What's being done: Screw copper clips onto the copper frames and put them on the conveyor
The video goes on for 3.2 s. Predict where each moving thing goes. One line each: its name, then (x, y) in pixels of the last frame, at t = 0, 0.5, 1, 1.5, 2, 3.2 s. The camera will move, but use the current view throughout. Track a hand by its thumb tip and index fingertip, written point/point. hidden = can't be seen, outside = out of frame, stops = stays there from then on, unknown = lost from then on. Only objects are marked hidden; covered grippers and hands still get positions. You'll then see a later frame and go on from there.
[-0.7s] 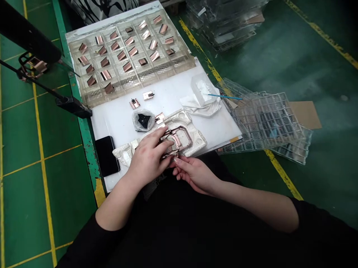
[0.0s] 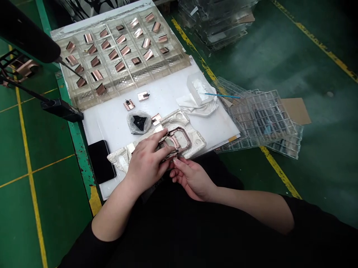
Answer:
copper car-shaped frame: (171, 143) (172, 143) (170, 146) (169, 147) (161, 151) (161, 151)
black electric screwdriver: (27, 36) (27, 36) (27, 36) (27, 36) (33, 49) (357, 119)
left hand: (169, 157)/(174, 148) (169, 162)/(178, 150) (174, 171)/(178, 149) (169, 150)/(169, 138) (146, 124)/(139, 122) (186, 175)/(188, 172)
right hand: (174, 159)/(172, 163) (173, 158)/(169, 164) (168, 164)/(169, 180) (121, 88)/(134, 89) unknown

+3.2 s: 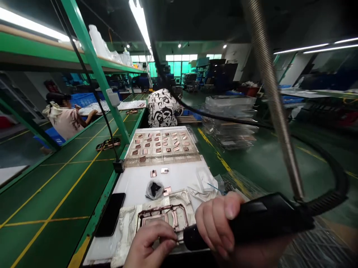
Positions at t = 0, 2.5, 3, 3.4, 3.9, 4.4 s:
black electric screwdriver: (249, 222) hidden (199, 217) (200, 221) (201, 226) (221, 230)
left hand: (174, 241)/(176, 241) (176, 238)/(168, 238) (178, 235)/(171, 238) stops

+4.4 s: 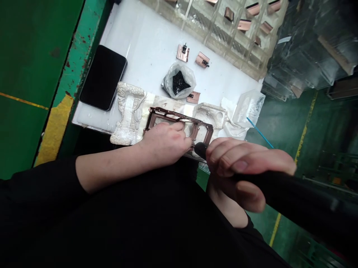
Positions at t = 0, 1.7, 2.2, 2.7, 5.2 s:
black electric screwdriver: (280, 192) hidden hidden outside hidden
left hand: (187, 146)/(180, 146) (221, 194)/(205, 174) (217, 187)/(208, 175) (204, 157)/(216, 123) (194, 122)/(191, 117)

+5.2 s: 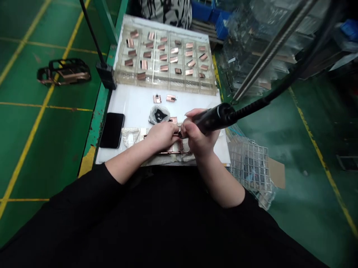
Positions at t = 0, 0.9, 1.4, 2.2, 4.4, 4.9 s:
copper car-shaped frame: (171, 144) (194, 131) (192, 141) (169, 140) hidden hidden
copper car-shaped frame: (64, 72) (64, 72) (64, 72) (64, 72) hidden (11, 119)
left hand: (180, 137)/(177, 134) (191, 154)/(186, 139) (197, 172)/(190, 161) (153, 140)/(168, 133) unknown

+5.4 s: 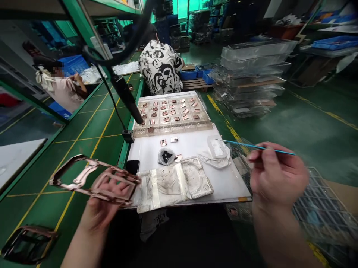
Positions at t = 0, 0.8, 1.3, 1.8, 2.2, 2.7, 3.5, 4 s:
copper car-shaped frame: (96, 181) (156, 199) (152, 200) (151, 196) (152, 195) (150, 191) (147, 191) (151, 189)
thin blue brush: (257, 147) (205, 193) (205, 189) (204, 187) (204, 184) (200, 183) (198, 181) (198, 181)
left hand: (92, 200)/(120, 166) (184, 231)/(182, 178) (182, 230)/(179, 179) (181, 227)/(178, 176) (184, 227)/(185, 181) (180, 217)/(179, 177) (183, 220)/(178, 182) (179, 211)/(176, 178)
right hand: (262, 148)/(263, 146) (218, 195)/(225, 191) unknown

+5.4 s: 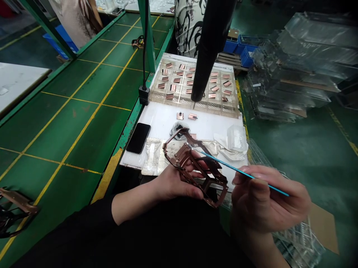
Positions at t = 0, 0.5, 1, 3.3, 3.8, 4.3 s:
copper car-shaped frame: (195, 167) (189, 165) (188, 163) (182, 151) stops
thin blue brush: (242, 173) (270, 187) (269, 155) (242, 145) stops
left hand: (202, 201)/(203, 157) (191, 187)/(196, 150) (182, 171)/(202, 154) unknown
right hand: (249, 177)/(258, 178) (301, 193)/(297, 192) (264, 152)/(265, 150) unknown

